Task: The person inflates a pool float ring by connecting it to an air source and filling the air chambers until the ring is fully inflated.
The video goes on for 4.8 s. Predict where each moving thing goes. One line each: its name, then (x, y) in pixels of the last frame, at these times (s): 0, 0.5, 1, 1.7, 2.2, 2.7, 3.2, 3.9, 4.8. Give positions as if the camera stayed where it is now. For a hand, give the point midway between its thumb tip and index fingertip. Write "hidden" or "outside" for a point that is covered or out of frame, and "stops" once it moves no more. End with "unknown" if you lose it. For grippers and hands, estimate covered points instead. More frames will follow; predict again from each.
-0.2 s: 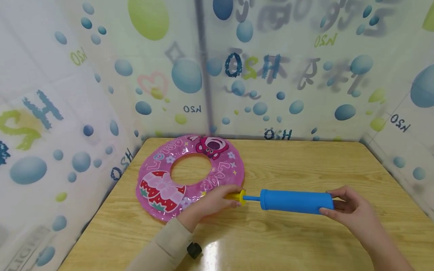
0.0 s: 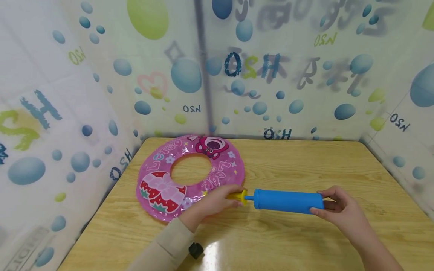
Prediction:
blue hand pump with yellow nozzle: (285, 201) (281, 197) (306, 193) (312, 200) (288, 200) (276, 201) (291, 196) (318, 196) (278, 200)
right hand: (311, 202) (306, 196) (336, 190) (344, 199) (316, 202) (302, 203) (320, 195) (351, 194) (304, 200)

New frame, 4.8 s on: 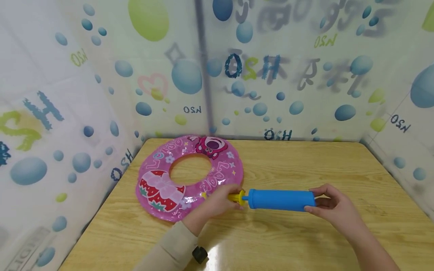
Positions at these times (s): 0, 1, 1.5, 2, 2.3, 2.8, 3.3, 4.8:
blue hand pump with yellow nozzle: (279, 200) (299, 193) (316, 195) (293, 195) (282, 195) (279, 190) (306, 193) (273, 198)
left hand: (241, 200) (236, 193) (231, 195) (238, 194) (241, 196) (244, 193) (240, 196) (242, 197)
right hand: (304, 200) (330, 190) (348, 192) (322, 194) (308, 195) (306, 188) (338, 188) (299, 199)

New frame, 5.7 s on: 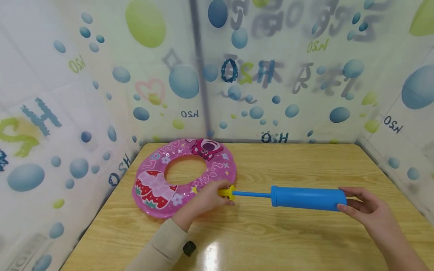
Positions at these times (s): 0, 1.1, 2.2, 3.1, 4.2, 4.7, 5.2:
blue hand pump with yellow nozzle: (303, 198) (281, 199) (303, 196) (296, 198) (286, 197) (311, 198) (303, 201)
left hand: (231, 194) (238, 196) (239, 194) (234, 199) (242, 198) (234, 198) (236, 198)
right hand: (334, 197) (308, 201) (335, 191) (326, 196) (314, 197) (344, 197) (334, 202)

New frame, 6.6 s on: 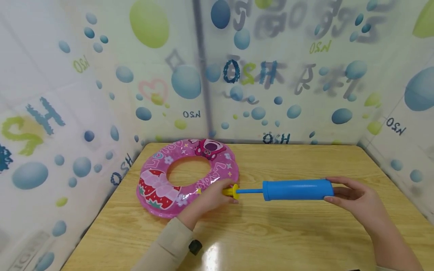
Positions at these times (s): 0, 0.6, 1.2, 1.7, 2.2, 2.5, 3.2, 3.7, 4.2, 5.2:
blue hand pump with yellow nozzle: (294, 190) (310, 195) (277, 196) (269, 193) (289, 189) (296, 190) (289, 195) (273, 195) (278, 191) (308, 195)
right hand: (323, 186) (341, 192) (303, 196) (295, 192) (319, 186) (328, 189) (317, 195) (299, 196) (305, 192) (339, 193)

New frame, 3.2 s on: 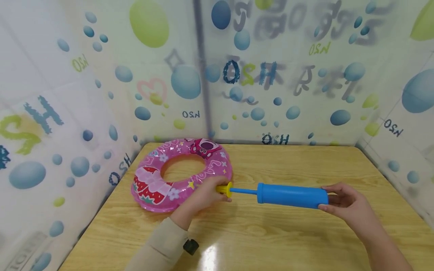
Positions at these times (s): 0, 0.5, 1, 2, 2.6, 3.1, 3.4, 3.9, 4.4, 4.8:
blue hand pump with yellow nozzle: (288, 196) (272, 195) (278, 192) (307, 196) (281, 196) (268, 197) (273, 192) (294, 191) (304, 194) (291, 195)
left hand: (228, 193) (237, 194) (238, 192) (226, 193) (234, 194) (238, 197) (237, 194) (231, 191) (224, 193) (229, 195)
right hand: (316, 195) (298, 196) (305, 192) (339, 194) (308, 196) (294, 196) (301, 190) (327, 188) (339, 192) (321, 194)

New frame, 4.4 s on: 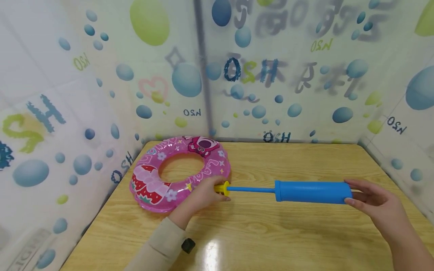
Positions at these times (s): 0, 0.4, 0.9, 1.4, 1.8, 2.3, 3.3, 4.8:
blue hand pump with yellow nozzle: (307, 192) (293, 193) (273, 193) (269, 191) (286, 190) (305, 191) (271, 194) (308, 182)
left hand: (226, 191) (231, 193) (236, 193) (236, 193) (234, 191) (227, 189) (234, 193) (226, 186)
right hand: (342, 189) (323, 191) (299, 191) (295, 189) (316, 186) (338, 188) (295, 193) (343, 178)

